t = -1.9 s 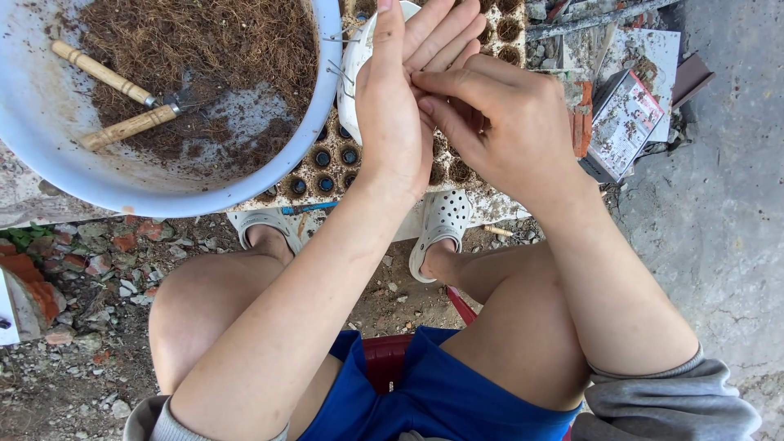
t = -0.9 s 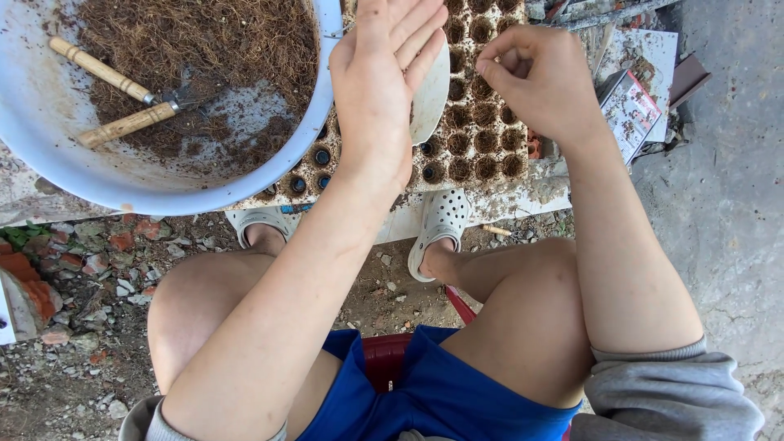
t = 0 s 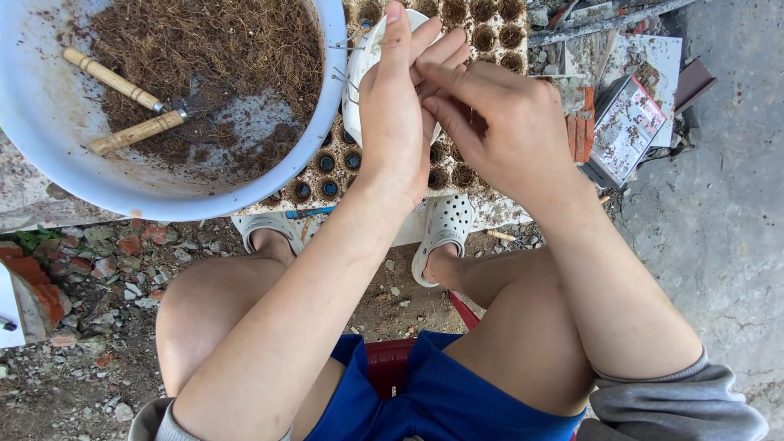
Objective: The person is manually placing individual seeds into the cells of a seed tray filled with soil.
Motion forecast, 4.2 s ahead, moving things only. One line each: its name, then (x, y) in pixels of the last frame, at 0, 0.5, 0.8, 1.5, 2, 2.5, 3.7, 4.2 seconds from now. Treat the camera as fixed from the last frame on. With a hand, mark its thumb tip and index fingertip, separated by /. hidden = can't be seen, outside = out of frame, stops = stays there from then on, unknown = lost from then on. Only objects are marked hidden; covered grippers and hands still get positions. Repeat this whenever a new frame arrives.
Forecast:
handful of tiny brown seeds: (416, 88) (419, 90) (420, 91) (423, 94) (420, 95) hidden (430, 97) (419, 106)
left hand: (391, 18)/(442, 22) (418, 32)/(457, 42) (419, 25)/(467, 30) (394, 18)/(441, 15) (393, 20)/(445, 20) (417, 30)/(460, 36) (406, 19)/(457, 17) (384, 27)/(434, 33)
right hand: (429, 97)/(422, 65) (445, 115)/(439, 112) (440, 95)/(443, 97) (488, 60)/(485, 60) (427, 106)/(421, 100) (442, 110)/(446, 113) (513, 38)/(513, 30) (438, 132)/(425, 88)

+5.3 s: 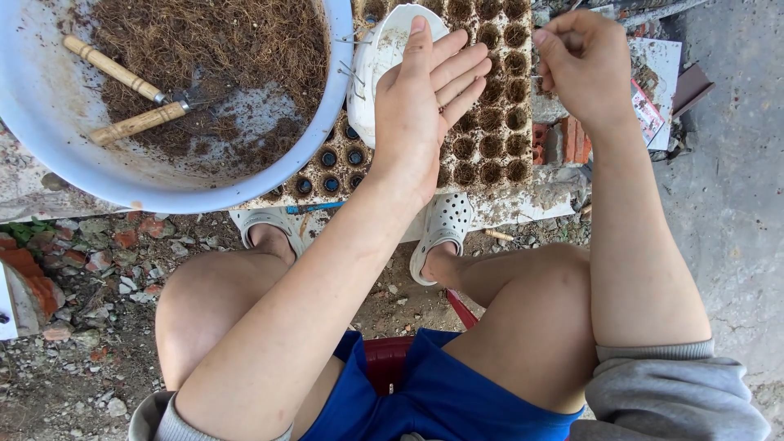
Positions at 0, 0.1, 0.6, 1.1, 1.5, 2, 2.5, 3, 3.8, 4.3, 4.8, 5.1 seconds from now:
handful of tiny brown seeds: (440, 109) (438, 108) (436, 100) (432, 111) (441, 115) (435, 102) (427, 88) (422, 87) (411, 86) (429, 100) (430, 96) (430, 93)
left hand: (420, 27)/(465, 34) (418, 28)/(465, 33) (413, 15)/(454, 17) (400, 28)/(444, 35) (421, 29)/(468, 39) (402, 20)/(457, 25) (402, 17)/(461, 20) (393, 12)/(452, 18) (371, 14)/(438, 20) (407, 22)/(456, 34) (427, 34)/(466, 51) (429, 33)/(465, 50)
right hand: (537, 32)/(536, 45) (541, 38)/(538, 45) (471, 72)/(471, 43) (446, 127)/(430, 122) (448, 124)/(452, 124) (429, 91)/(444, 99) (507, 26)/(500, 32) (501, 30)/(496, 28) (429, 97)/(420, 75) (439, 98)/(444, 96) (453, 107)/(457, 103) (454, 107)/(464, 106)

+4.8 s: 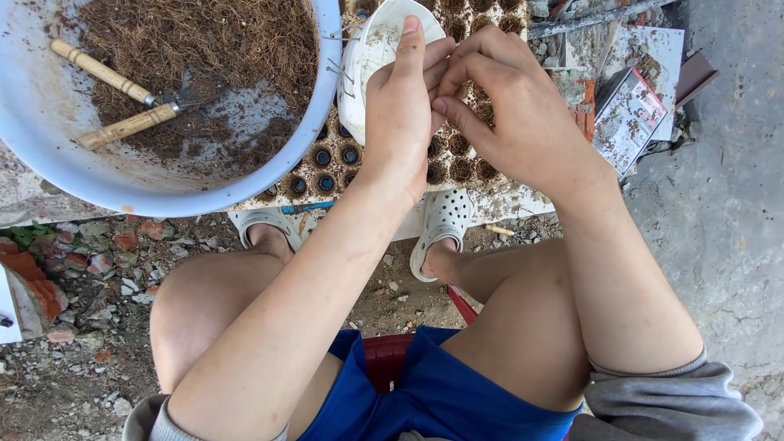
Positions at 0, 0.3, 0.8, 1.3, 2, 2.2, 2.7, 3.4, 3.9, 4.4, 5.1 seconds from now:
handful of tiny brown seeds: (418, 89) (419, 87) (419, 83) (405, 84) (395, 89) (394, 90) hidden hidden hidden hidden (404, 72)
left hand: (412, 26)/(456, 42) (414, 25)/(455, 41) (404, 9)/(448, 16) (384, 11)/(431, 17) (356, 11)/(410, 17) (355, 10)/(412, 20) (403, 32)/(442, 39) (408, 29)/(448, 39) (419, 22)/(442, 31) (424, 22)/(439, 91) (390, 1)/(428, 5)
right hand: (442, 101)/(447, 96) (444, 100)/(454, 99) outside outside (404, 98)/(390, 72) (404, 103)/(394, 86) (428, 109)/(424, 105) (432, 101)/(421, 93) (440, 94)/(424, 86) (449, 94)/(429, 94) outside/(517, 9)

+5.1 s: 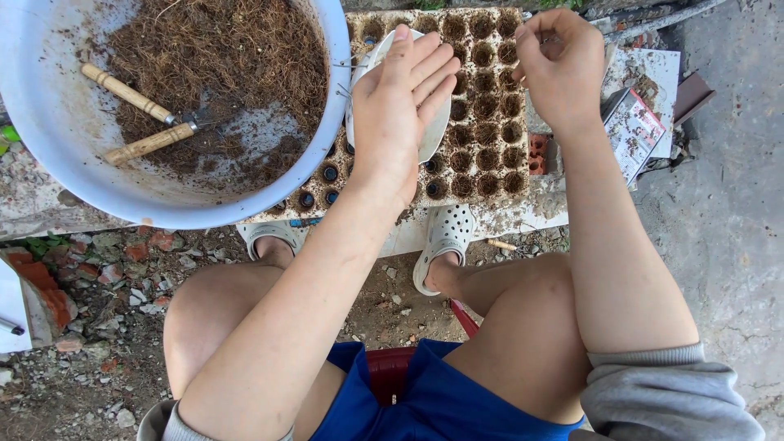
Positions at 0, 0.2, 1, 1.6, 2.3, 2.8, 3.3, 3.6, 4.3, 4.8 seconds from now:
left hand: (404, 36)/(436, 36) (402, 40)/(436, 41) (363, 16)/(416, 19) (399, 34)/(440, 42) (443, 47)/(443, 109) (418, 41)/(462, 51) (395, 21)/(455, 28) (381, 24)/(436, 32) (377, 14)/(425, 21) (376, 26)/(420, 40)
right hand: (521, 27)/(520, 38) (518, 25)/(515, 31) (420, 107)/(415, 80) (421, 119)/(427, 110) (460, 126)/(440, 113) (466, 77)/(464, 80) (494, 28)/(493, 33) (496, 19)/(491, 21) (421, 75)/(424, 37) (420, 89)/(414, 81)

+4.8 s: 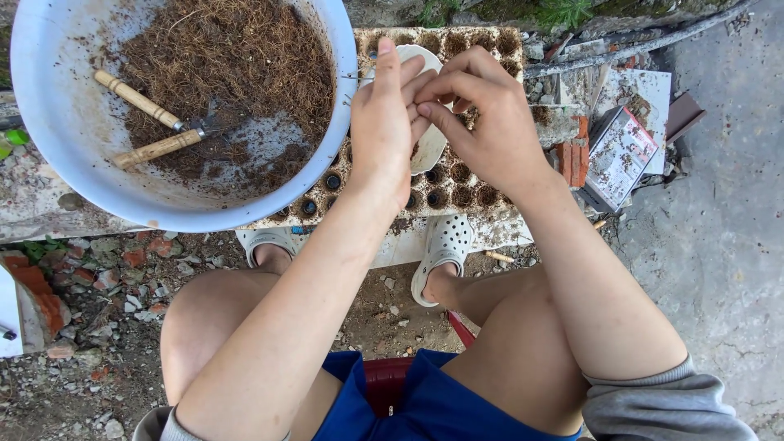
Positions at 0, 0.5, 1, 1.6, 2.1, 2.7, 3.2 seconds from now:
left hand: (385, 46)/(425, 60) (394, 48)/(436, 57) (392, 48)/(434, 55) (382, 42)/(428, 46) (367, 44)/(417, 46) (399, 48)/(439, 52) (381, 49)/(423, 47)
right hand: (424, 105)/(419, 98) (521, 59)/(519, 62) (550, 36)/(543, 26) (434, 116)/(432, 88) (411, 125)/(413, 114) (493, 76)/(488, 80) (498, 52)/(492, 53)

